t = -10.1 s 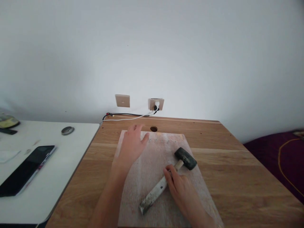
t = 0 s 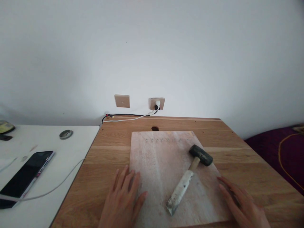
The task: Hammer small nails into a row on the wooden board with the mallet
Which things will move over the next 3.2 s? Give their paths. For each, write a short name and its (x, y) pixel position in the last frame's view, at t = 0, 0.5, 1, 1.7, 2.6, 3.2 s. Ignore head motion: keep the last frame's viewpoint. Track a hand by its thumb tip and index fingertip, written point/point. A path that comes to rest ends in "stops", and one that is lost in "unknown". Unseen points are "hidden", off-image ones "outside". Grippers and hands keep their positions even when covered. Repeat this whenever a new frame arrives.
pale wooden board: (170, 170) (132, 167) stops
left hand: (144, 192)/(141, 176) (96, 177)/(94, 170) (112, 137)/(116, 138) (116, 137)/(120, 139) (122, 138)/(123, 140) (121, 147)/(123, 142)
right hand: (222, 189)/(218, 180) (179, 175)/(174, 174) (146, 138)/(147, 133) (135, 141)/(136, 135) (122, 143)/(122, 137) (130, 149)/(126, 149)

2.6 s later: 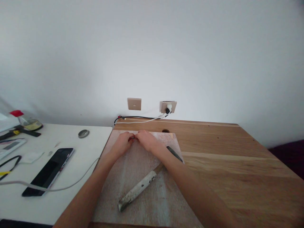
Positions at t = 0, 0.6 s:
left hand: (133, 139)/(134, 141) (133, 148)/(134, 143)
right hand: (133, 145)/(133, 138) (142, 151)/(138, 151)

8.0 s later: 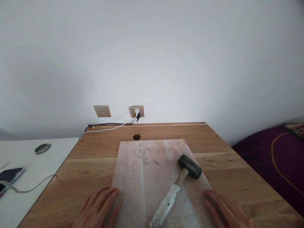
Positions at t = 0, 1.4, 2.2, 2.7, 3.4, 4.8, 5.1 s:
black-headed mallet: (177, 186) (178, 178) (175, 171) (154, 167) (168, 166) (167, 168) (159, 166)
left hand: (115, 205)/(120, 191) (131, 152)/(136, 154) (132, 152)/(135, 152) (133, 151)/(136, 145) (142, 153)/(147, 151) (138, 151)/(140, 153) (138, 151)/(141, 141)
right hand: (209, 207)/(201, 193) (173, 176)/(178, 163) (174, 171)/(171, 160) (149, 166)/(143, 156) (163, 164)/(159, 156) (160, 167)/(157, 157) (152, 164)/(148, 157)

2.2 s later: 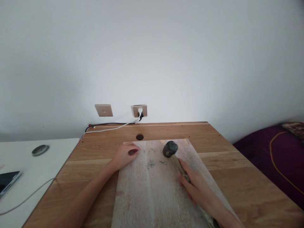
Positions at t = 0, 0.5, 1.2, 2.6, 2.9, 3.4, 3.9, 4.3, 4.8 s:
black-headed mallet: (182, 172) (162, 168) (176, 167) (174, 168) (167, 167) (168, 166) (181, 169) (180, 169) (174, 167)
left hand: (136, 152)/(140, 153) (137, 152)/(141, 145) (147, 153)/(152, 151) (143, 151)/(144, 153) (142, 151)/(146, 141) (141, 158)/(145, 152) (149, 161)/(152, 163) (147, 150)/(151, 151) (148, 151)/(152, 151)
right hand: (181, 172)/(176, 160) (156, 167)/(150, 157) (170, 165)/(165, 156) (167, 168)/(163, 157) (160, 165)/(154, 158) (162, 163)/(157, 155) (173, 165)/(168, 157) (172, 166)/(167, 159) (168, 164)/(162, 159)

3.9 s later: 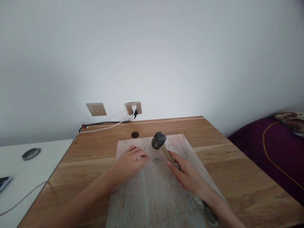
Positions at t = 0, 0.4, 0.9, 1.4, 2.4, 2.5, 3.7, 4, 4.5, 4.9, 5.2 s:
black-headed mallet: (175, 165) (174, 165) (168, 163) (164, 164) (183, 168) (184, 168) (170, 163) (170, 164) (183, 165) (186, 166) (185, 165)
left hand: (144, 158)/(147, 160) (142, 148)/(146, 148) (143, 148)/(147, 148) (142, 149)/(145, 137) (146, 160)/(148, 162) (146, 153)/(149, 154) (146, 148)/(150, 136) (146, 152)/(147, 146) (150, 155)/(152, 158) (154, 144)/(157, 145) (154, 145)/(157, 146)
right hand: (167, 162)/(162, 154) (166, 162)/(162, 155) (162, 161)/(157, 156) (158, 162)/(153, 155) (176, 165)/(171, 156) (176, 164)/(171, 156) (165, 161)/(159, 152) (164, 162)/(160, 153) (175, 161)/(170, 153) (179, 161)/(173, 153) (178, 161)/(171, 152)

